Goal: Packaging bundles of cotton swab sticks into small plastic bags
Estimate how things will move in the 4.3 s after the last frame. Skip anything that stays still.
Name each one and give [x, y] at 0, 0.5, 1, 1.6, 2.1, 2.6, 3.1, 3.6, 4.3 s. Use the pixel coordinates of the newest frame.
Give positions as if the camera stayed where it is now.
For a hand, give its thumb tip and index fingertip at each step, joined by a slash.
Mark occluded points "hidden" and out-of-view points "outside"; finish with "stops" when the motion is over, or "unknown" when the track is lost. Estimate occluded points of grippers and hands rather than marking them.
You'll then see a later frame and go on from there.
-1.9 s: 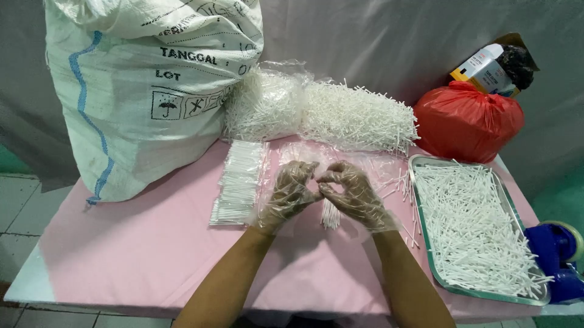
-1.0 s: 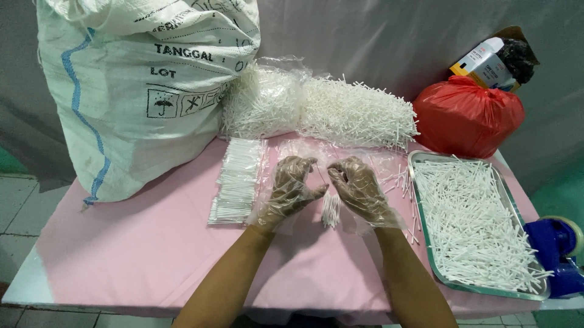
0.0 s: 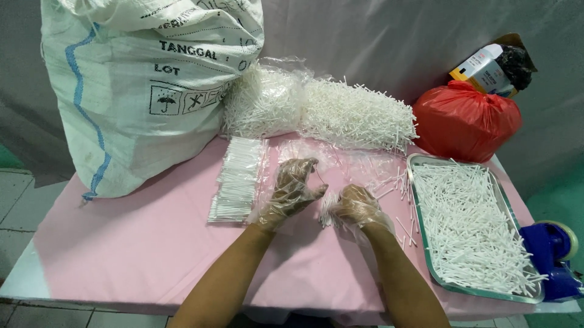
small bundle of cotton swabs: [328, 209] [327, 210] [349, 184] [338, 187] [330, 187] [326, 211] [326, 211] [342, 178] [327, 181]
left hand: [324, 186]/[317, 161] [326, 187]/[318, 163] [327, 191]/[319, 164] [335, 192]/[325, 165] [333, 189]/[323, 164] stops
right hand: [328, 215]/[341, 213] [330, 210]/[333, 211] [345, 186]/[339, 187] [334, 192]/[330, 185] [335, 182]/[332, 180] [331, 218]/[343, 219] [324, 211]/[333, 219] [348, 180]/[343, 177] [332, 173]/[330, 162]

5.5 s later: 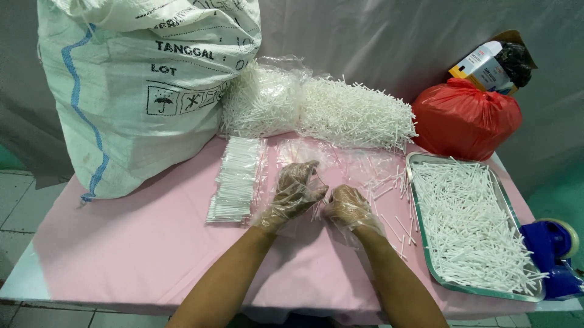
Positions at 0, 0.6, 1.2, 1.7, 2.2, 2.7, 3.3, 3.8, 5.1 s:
small clear zip bag: [315, 181] [319, 184] [321, 185] [312, 176] [313, 175] [314, 177] [326, 191] [324, 186] [312, 172]
small bundle of cotton swabs: [324, 208] [337, 179] [329, 178] [324, 207] [326, 204] [349, 179] [338, 187] [326, 185] hidden
left hand: [327, 189]/[318, 162] [333, 194]/[323, 166] [334, 199]/[325, 170] [323, 183]/[313, 160] [320, 201]/[311, 162] [328, 199]/[320, 166] [345, 205]/[329, 180] [338, 201]/[330, 170] [298, 177]/[304, 181]
right hand: [322, 199]/[328, 214] [337, 180]/[336, 174] [338, 173]/[335, 165] [322, 205]/[342, 214] [356, 174]/[369, 170] [347, 183]/[346, 188] [336, 188]/[337, 186] [342, 176]/[338, 170] [342, 185]/[340, 186]

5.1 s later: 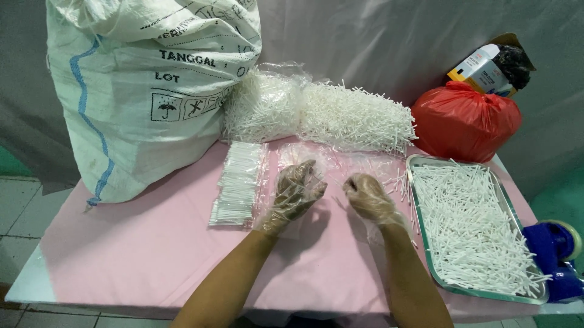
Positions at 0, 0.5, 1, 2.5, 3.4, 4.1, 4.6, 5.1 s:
small clear zip bag: [314, 178] [326, 186] [324, 181] [324, 176] [325, 178] [326, 180] [328, 181] [326, 189]
left hand: [300, 183]/[306, 187] [323, 195]/[335, 191] [331, 192]/[334, 177] [344, 184]/[332, 175] [339, 184]/[333, 172] [337, 182]/[331, 178] [342, 183]/[338, 182] [337, 180]/[333, 178]
right hand: [344, 191]/[342, 192] [339, 174]/[337, 167] [339, 168]/[341, 156] [322, 185]/[323, 182] [336, 171]/[340, 164] [346, 168]/[345, 168] [342, 170]/[337, 164] [336, 176]/[332, 168]

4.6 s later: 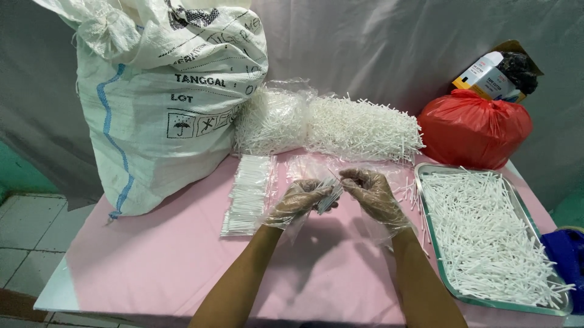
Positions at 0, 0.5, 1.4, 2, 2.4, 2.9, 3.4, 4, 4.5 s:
left hand: [342, 194]/[340, 193] [339, 191]/[335, 188] [333, 190]/[330, 178] [332, 188]/[328, 176] [331, 187]/[328, 175] [330, 187]/[326, 174] stops
right hand: [342, 181]/[338, 175] [337, 187]/[333, 179] [338, 186]/[336, 180] [335, 188]/[335, 189] [335, 194]/[344, 169] [343, 191]/[343, 182] [343, 187]/[339, 181] [340, 197]/[331, 181] [344, 192]/[344, 193]

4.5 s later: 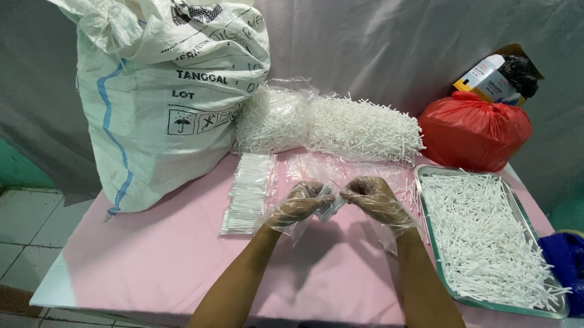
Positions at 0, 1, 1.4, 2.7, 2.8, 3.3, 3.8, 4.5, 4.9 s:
small clear zip bag: [329, 201] [258, 167] hidden [253, 158] stops
loose scattered cotton swabs: [410, 199] [410, 199] [410, 199] [386, 214] [387, 212] [388, 219] [399, 218] [394, 204] [388, 204]
left hand: [329, 190]/[322, 175] [240, 175]/[241, 164] [295, 169]/[287, 164] [354, 207]/[364, 198] [348, 199]/[357, 182] [382, 215]/[383, 187] [385, 270]/[382, 208] [367, 230]/[348, 199] [381, 248]/[370, 208]
right hand: [344, 192]/[344, 193] [270, 165]/[275, 161] [343, 179]/[346, 180] [393, 203]/[387, 209] [379, 206]/[386, 208] [383, 209]/[390, 206] [400, 256]/[403, 240] [399, 226]/[403, 224] [389, 229]/[398, 219]

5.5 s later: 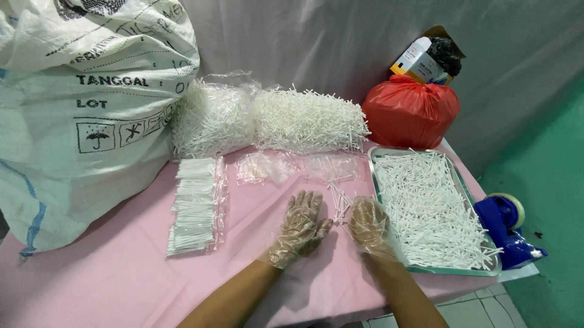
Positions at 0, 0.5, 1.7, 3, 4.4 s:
single white cotton swab: hidden [324, 191] [302, 197] [289, 185] [283, 199]
left hand: [332, 237]/[322, 207] [336, 233]/[327, 208] [292, 213]/[288, 202] [280, 198]/[281, 198] [276, 197]/[280, 200]
right hand: [350, 211]/[352, 210] [325, 180]/[324, 183] [302, 191]/[303, 193] [297, 181]/[295, 183] [289, 196]/[290, 194]

